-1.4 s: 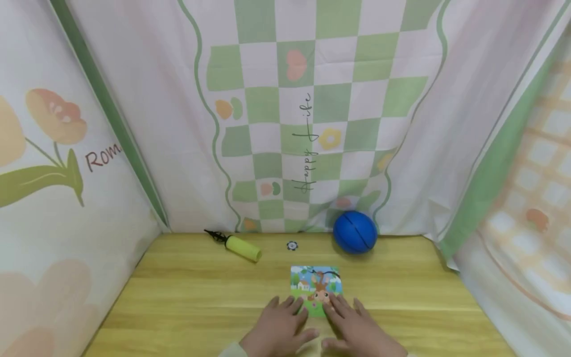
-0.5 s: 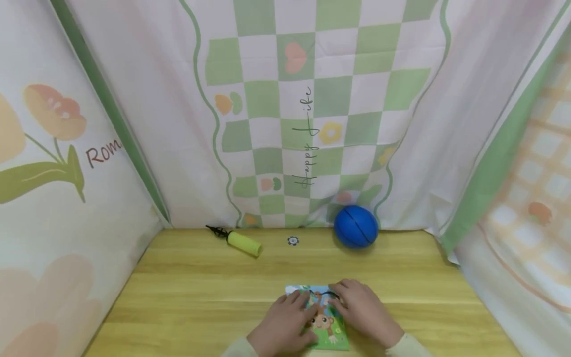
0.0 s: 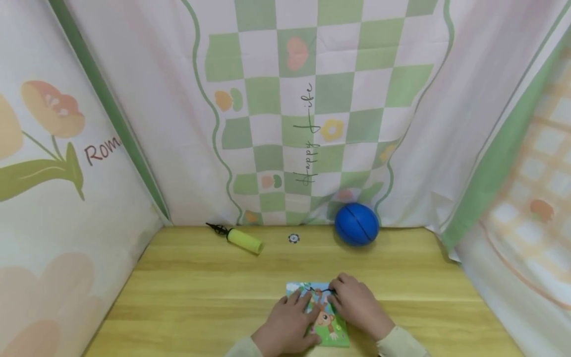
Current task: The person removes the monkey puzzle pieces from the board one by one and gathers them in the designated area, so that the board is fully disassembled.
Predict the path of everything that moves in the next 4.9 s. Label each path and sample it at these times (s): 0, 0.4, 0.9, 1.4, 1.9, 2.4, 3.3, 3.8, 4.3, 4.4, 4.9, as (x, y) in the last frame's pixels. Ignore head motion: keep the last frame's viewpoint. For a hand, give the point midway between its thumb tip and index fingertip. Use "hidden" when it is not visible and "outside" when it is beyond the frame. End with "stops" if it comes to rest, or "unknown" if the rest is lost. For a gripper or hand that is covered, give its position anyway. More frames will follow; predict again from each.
puzzle piece with branch and cloud: (331, 294) (329, 293) (395, 278) (404, 281) (413, 285) stops
puzzle piece with monkey tail and sky: (316, 293) (316, 293) (316, 293) (316, 293) (316, 293) (314, 292) (366, 278) (380, 280) stops
left hand: (335, 322) (335, 323) (335, 322) (335, 321) (331, 324) (331, 326) (330, 326) (330, 327) (330, 323) (330, 320) (306, 302)
right hand: (341, 293) (340, 290) (405, 270) (402, 272) (328, 293) (326, 289) (380, 272) (396, 275) (387, 271) (376, 270) (326, 290)

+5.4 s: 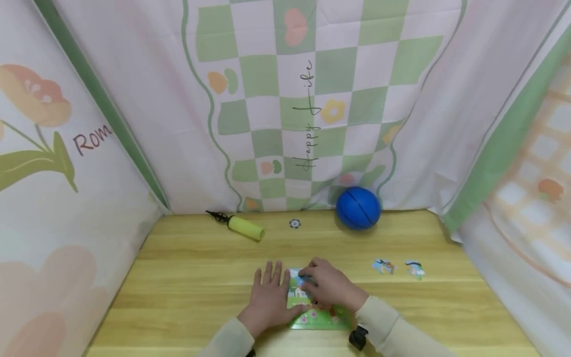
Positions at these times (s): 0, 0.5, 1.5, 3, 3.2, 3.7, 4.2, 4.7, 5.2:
corner puzzle piece with sky and leaves: (298, 278) (299, 278) (354, 269) stops
puzzle piece with monkey eye and tree: (336, 295) (336, 295) (336, 295) (334, 289) (357, 285) (430, 302) stops
left hand: (309, 288) (309, 288) (309, 289) (330, 310) (329, 310) unknown
right hand: (312, 280) (312, 274) (366, 259) (349, 281) (370, 277) (441, 292) (428, 281) (336, 289) (324, 287)

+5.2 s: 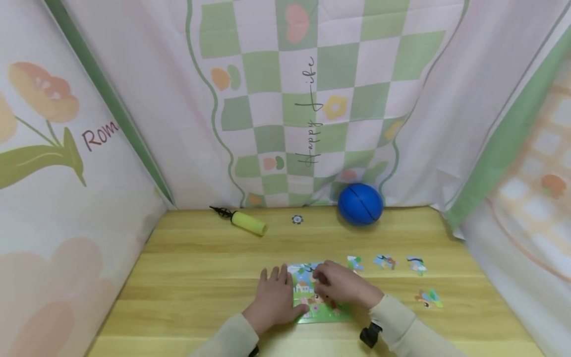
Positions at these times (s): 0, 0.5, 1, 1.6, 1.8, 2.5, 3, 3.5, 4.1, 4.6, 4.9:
puzzle piece with monkey face: (318, 289) (320, 290) (327, 285) (392, 292) (393, 294) (392, 289) stops
puzzle piece with small house: (302, 289) (302, 289) (302, 289) (302, 289) (302, 289) (302, 289) (301, 289) (350, 281) (361, 290) hidden hidden
right hand: (326, 282) (325, 277) (337, 269) (399, 282) (402, 283) (326, 280) (318, 287) (361, 275) (368, 280) (346, 304) (346, 302)

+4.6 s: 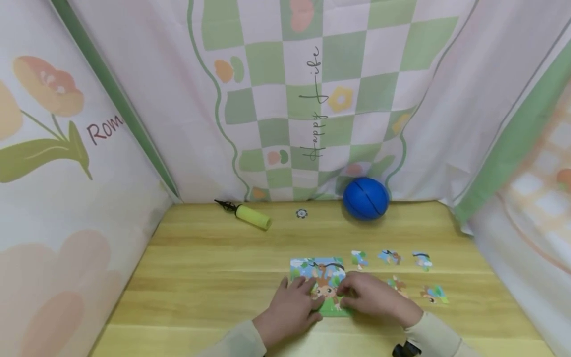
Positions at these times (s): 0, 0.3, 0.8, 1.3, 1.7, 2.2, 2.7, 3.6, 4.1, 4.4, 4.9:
green corner puzzle piece with monkey arm: (339, 305) (339, 305) (339, 305) (339, 305) (339, 303) (372, 299) (443, 323) stops
left hand: (337, 309) (337, 303) (331, 281) (328, 282) unknown
right hand: (350, 299) (350, 298) (347, 298) (352, 296) (351, 298) (389, 293) (459, 317) (441, 297) (375, 288) (343, 292) (332, 298)

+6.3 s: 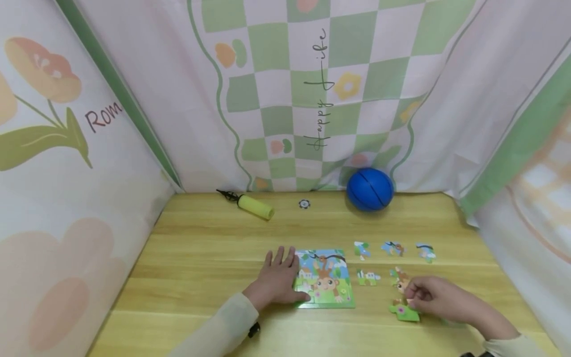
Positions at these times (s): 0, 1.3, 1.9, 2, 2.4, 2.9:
right hand: (419, 302) (328, 281) (314, 285) (314, 283) (323, 279) unknown

